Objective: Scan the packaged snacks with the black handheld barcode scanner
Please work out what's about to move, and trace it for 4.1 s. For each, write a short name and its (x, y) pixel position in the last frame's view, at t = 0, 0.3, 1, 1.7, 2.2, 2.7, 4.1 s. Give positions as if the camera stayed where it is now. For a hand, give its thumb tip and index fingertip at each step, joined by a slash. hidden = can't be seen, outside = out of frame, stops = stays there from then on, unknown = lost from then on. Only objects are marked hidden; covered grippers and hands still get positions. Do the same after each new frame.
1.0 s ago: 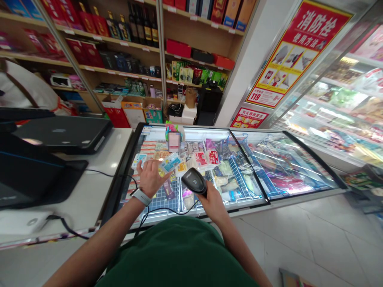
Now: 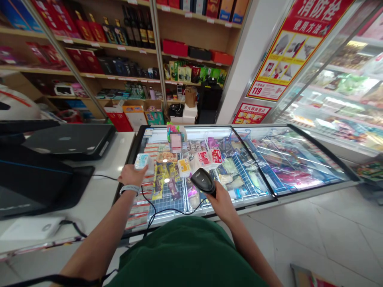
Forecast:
clear snack box with yellow label: (184, 167) (184, 167) (184, 167) (181, 167) (173, 171) (169, 170) (164, 167)
right hand: (208, 192)/(208, 186) (209, 192)/(209, 187) (215, 193)/(215, 188) (213, 193)/(214, 189) (208, 194)/(208, 188) (203, 195)/(203, 190) (203, 194)/(202, 189)

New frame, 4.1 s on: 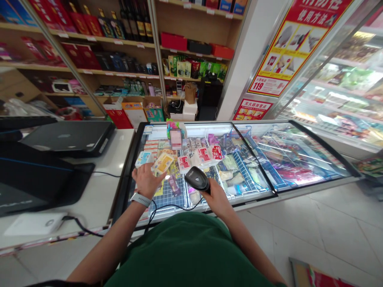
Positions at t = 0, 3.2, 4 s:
clear snack box with yellow label: (163, 163) (142, 159) (142, 159)
clear snack box with red label: (184, 163) (172, 165) (176, 166)
left hand: (163, 171)/(153, 165) (167, 172)/(166, 174) (171, 173)/(168, 174)

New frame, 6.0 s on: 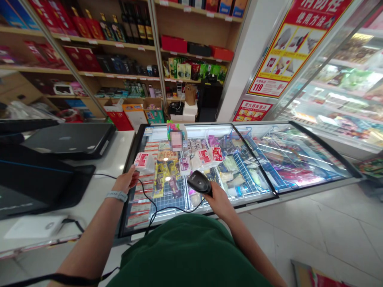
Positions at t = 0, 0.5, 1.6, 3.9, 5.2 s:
black handheld barcode scanner: (200, 183) (202, 183) (216, 184) (217, 183) (208, 185)
left hand: (137, 167)/(138, 175) (161, 176)/(159, 179) (190, 168)/(181, 161) (183, 171)/(179, 169) (175, 167)/(182, 169)
right hand: (205, 193)/(205, 188) (206, 194)/(207, 188) (220, 195)/(221, 190) (220, 194)/(222, 191) (212, 196)/(214, 191)

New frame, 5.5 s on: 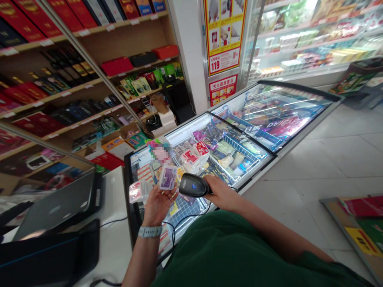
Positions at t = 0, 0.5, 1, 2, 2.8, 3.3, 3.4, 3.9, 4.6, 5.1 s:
black handheld barcode scanner: (194, 186) (194, 184) (193, 183) (193, 181) (202, 177) stops
clear snack box with purple label: (168, 178) (161, 179) (127, 188) (131, 192) stops
left hand: (160, 185)/(168, 182) (151, 187)/(159, 183) (131, 196)/(125, 193) (133, 179)/(133, 158) (166, 179)/(170, 170) (183, 188)/(179, 174) (184, 190)/(181, 175) (175, 183)/(177, 172) (172, 177)/(179, 169) (171, 184)/(173, 175)
right hand: (202, 194)/(202, 189) (201, 192)/(202, 188) (201, 191)/(201, 187) (200, 188)/(198, 184) (209, 186)/(208, 181) stops

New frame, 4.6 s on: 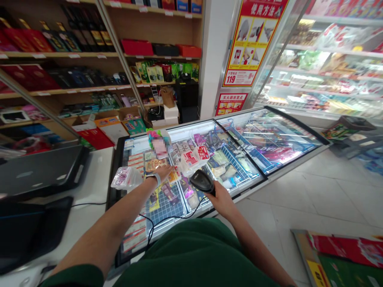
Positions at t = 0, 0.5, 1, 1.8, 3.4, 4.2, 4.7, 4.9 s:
black handheld barcode scanner: (202, 183) (202, 183) (198, 182) (193, 186) (195, 183) (205, 181) (201, 182) (199, 183)
clear snack box with yellow label: (173, 176) (171, 178) (162, 176) (160, 173) (120, 175) stops
clear snack box with red label: (177, 170) (177, 170) (177, 170) (177, 170) (177, 170) (175, 171) (169, 174) (166, 177)
left hand: (168, 173)/(175, 167) (165, 180)/(168, 172) (163, 183)/(153, 177) (164, 183)/(150, 178) (128, 177)/(111, 174) (184, 176)/(169, 176) (173, 180)/(165, 180) (170, 184)/(163, 182)
right hand: (207, 192)/(207, 185) (206, 192)/(207, 187) (203, 192)/(203, 187) (199, 198)/(199, 191) (201, 193)/(200, 188) (210, 191)/(210, 185) (206, 191)/(205, 186) (204, 192)/(203, 185)

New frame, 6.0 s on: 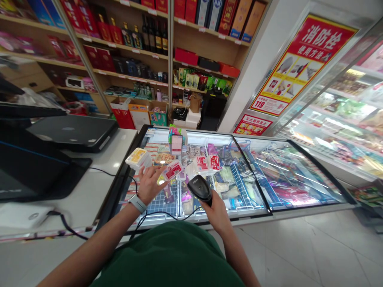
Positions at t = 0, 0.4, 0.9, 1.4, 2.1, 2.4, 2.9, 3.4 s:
clear snack box with red label: (173, 170) (175, 170) (175, 169) (174, 169) (157, 159) (136, 154) stops
left hand: (167, 179)/(165, 168) (169, 179)/(167, 167) (169, 178)/(167, 167) (169, 178)/(167, 167) (155, 169)/(146, 158) (138, 161)/(128, 155) (140, 162)/(125, 154) (170, 175)/(164, 164)

